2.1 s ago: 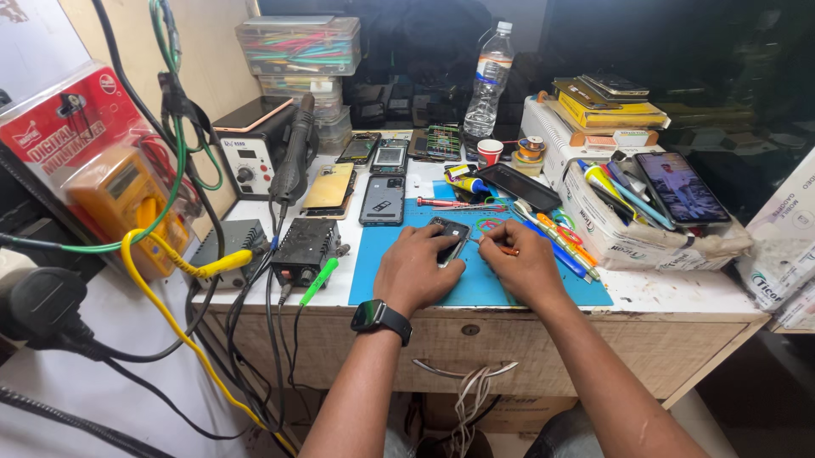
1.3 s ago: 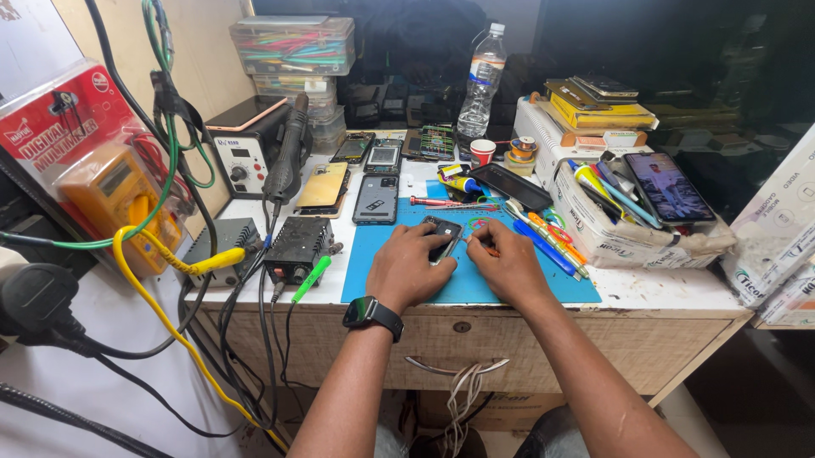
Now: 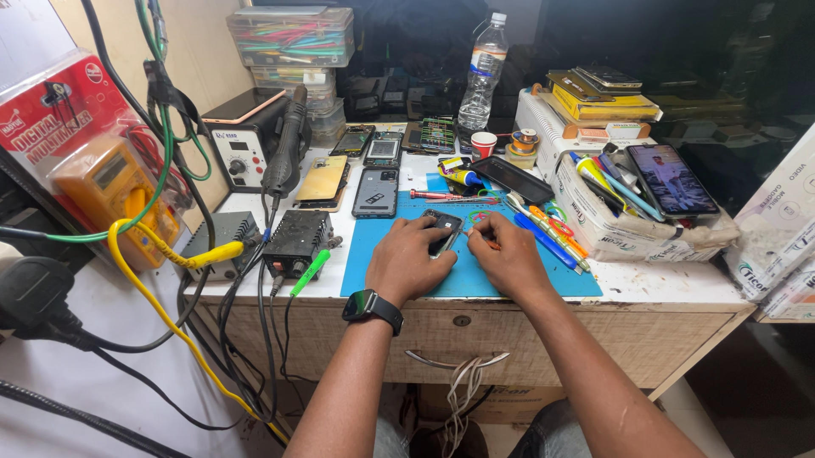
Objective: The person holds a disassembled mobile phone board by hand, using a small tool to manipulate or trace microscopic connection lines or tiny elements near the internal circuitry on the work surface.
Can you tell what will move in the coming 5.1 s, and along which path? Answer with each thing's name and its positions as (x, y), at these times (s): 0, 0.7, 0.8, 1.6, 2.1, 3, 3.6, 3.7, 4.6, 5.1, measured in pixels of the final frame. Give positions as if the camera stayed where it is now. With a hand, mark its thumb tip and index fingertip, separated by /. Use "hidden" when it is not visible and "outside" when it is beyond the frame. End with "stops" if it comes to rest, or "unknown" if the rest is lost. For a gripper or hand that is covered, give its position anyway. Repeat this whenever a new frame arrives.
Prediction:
small orange-handled blade tool: (486, 240) (487, 239) (488, 240) (488, 229) (476, 210) (505, 213) (503, 232) (498, 238) (486, 244) (488, 245)
right hand: (471, 234)/(477, 234) (473, 232)/(480, 230) (473, 231)/(481, 230) (475, 228)/(473, 220) (461, 229)/(469, 224) (495, 205)/(493, 190) (484, 231)/(488, 228) (479, 235)/(486, 232) (471, 239)/(481, 233) (473, 239)/(480, 234)

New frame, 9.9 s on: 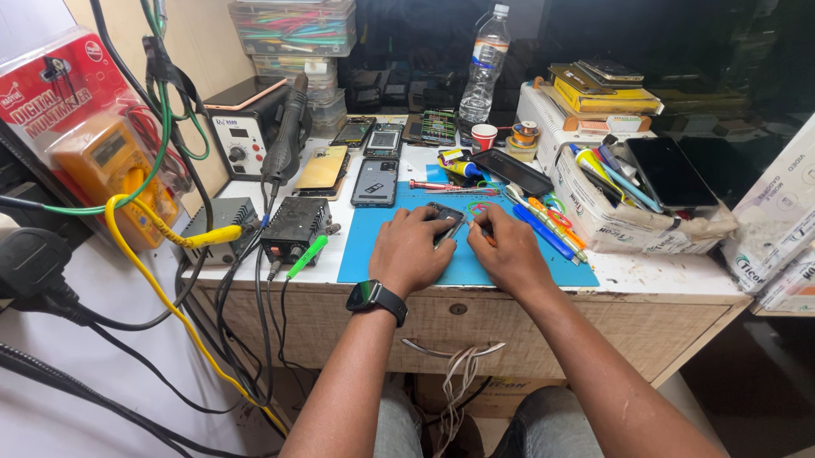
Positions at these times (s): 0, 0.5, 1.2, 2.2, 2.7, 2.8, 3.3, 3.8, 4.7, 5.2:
small orange-handled blade tool: (485, 234) (484, 235) (486, 234) (484, 235) (486, 233) (489, 230) (488, 231) (495, 224) (508, 216) (516, 218)
right hand: (469, 227)/(478, 224) (469, 227)/(479, 223) (470, 227)/(480, 224) (468, 229)/(478, 224) (471, 226)/(481, 223) (473, 223)/(484, 220) (472, 225)/(481, 221) (482, 215)/(479, 204) (498, 222)/(504, 211) (495, 225)/(496, 214)

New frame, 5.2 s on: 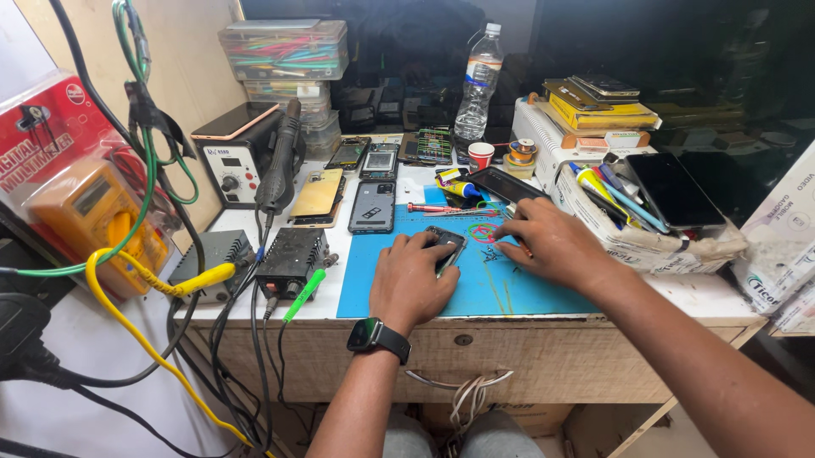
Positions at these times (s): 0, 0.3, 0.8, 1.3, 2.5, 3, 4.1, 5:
small orange-handled blade tool: (520, 243) (484, 247) hidden hidden (501, 256) (493, 261) stops
right hand: (498, 251)/(499, 240) (468, 252)/(470, 242) (472, 248)/(474, 238) (465, 252)/(467, 240) (483, 255)/(482, 236) (476, 257)/(480, 248) (479, 252)/(485, 247) (474, 256)/(478, 248)

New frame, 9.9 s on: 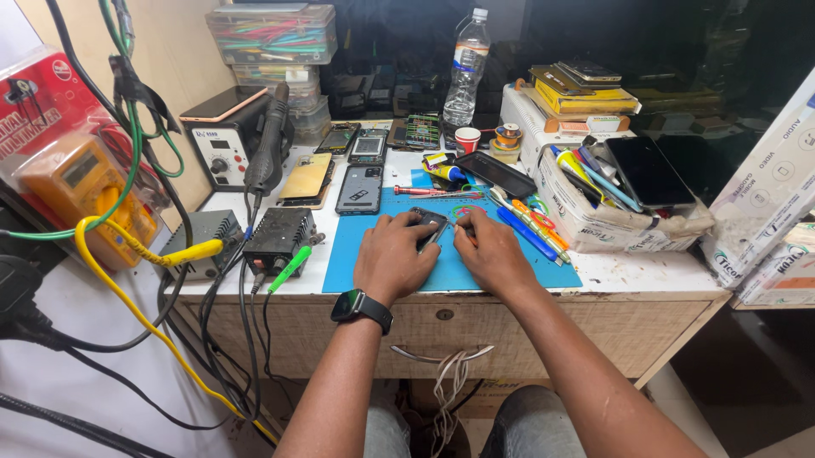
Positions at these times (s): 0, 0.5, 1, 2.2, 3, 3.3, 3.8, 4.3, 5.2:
disassembled black phone: (419, 234) (420, 235) (416, 232) (407, 235) stops
small orange-handled blade tool: (469, 233) (473, 231) (461, 219) (510, 232) (478, 245) stops
right hand: (456, 230)/(464, 224) (462, 229)/(470, 221) (451, 224)/(455, 217) (493, 229)/(492, 221) (462, 241)/(469, 235) stops

